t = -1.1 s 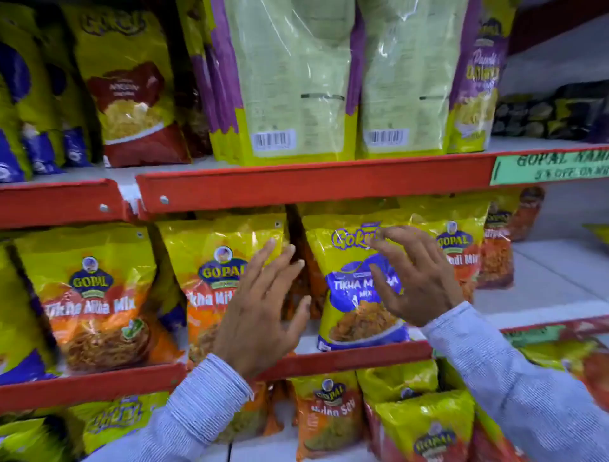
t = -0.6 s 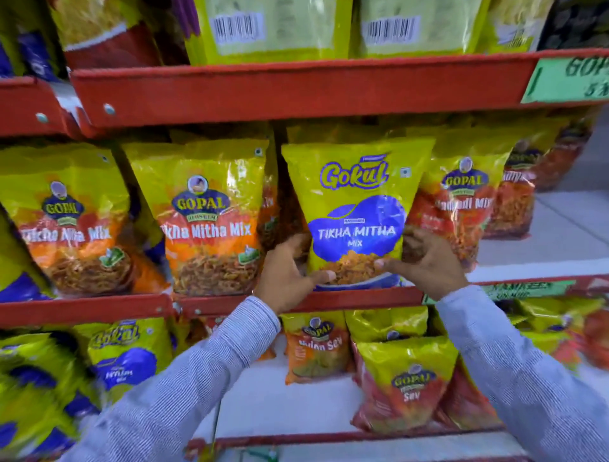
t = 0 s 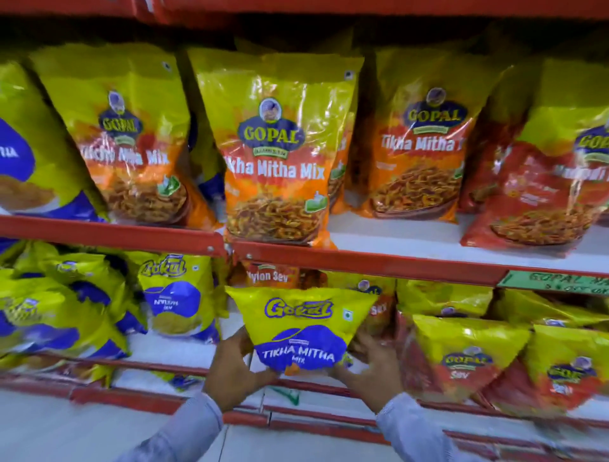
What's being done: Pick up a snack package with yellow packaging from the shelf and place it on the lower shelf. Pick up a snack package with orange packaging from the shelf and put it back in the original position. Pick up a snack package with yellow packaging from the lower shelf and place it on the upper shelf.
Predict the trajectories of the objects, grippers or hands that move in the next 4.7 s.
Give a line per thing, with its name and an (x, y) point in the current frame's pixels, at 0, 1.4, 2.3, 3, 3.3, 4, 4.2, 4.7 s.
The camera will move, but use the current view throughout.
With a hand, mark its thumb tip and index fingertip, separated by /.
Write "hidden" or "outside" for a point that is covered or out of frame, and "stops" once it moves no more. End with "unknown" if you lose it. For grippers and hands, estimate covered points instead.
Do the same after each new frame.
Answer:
yellow and blue Gokul Tikha Mitha Mix packet: (300, 331) (283, 302) stops
orange and yellow Gopal Tikha Mitha Mix packet: (126, 143) (140, 148) (250, 147) (434, 174) (457, 170) (438, 170) (433, 174) (441, 169)
left hand: (282, 372)/(273, 337) (128, 197)/(122, 181) (213, 245)/(188, 184) (427, 222)/(395, 192) (438, 124)/(436, 76) (420, 157)/(445, 108) (401, 152)/(413, 101) (278, 312)/(283, 306)
right hand: (326, 370)/(334, 342) (148, 202)/(180, 176) (274, 238)/(287, 185) (453, 224)/(457, 202) (559, 110)/(569, 79) (455, 163)/(470, 106) (456, 158)/(474, 99) (347, 309)/(337, 298)

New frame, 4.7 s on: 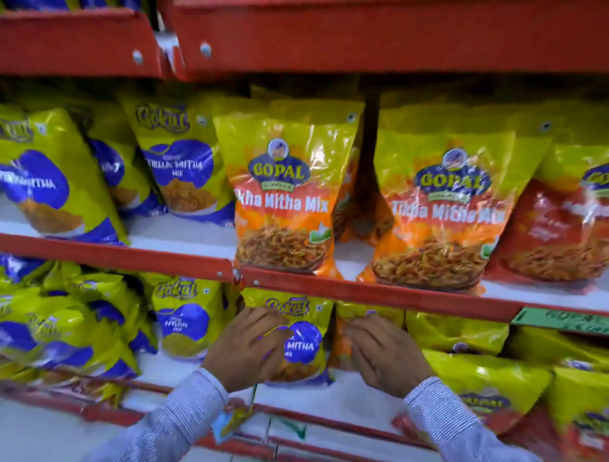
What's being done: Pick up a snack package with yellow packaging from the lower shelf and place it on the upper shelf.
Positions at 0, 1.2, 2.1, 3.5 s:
yellow and blue Gokul Tikha Mitha Mix packet: (291, 336) (249, 266) (158, 182) (136, 176)
left hand: (283, 340)/(287, 334) (221, 331)/(213, 279) (138, 205)/(136, 181) (214, 200)/(210, 151)
right hand: (352, 341)/(342, 329) (284, 334)/(290, 275) (177, 215)/(209, 173) (274, 190)/(288, 139)

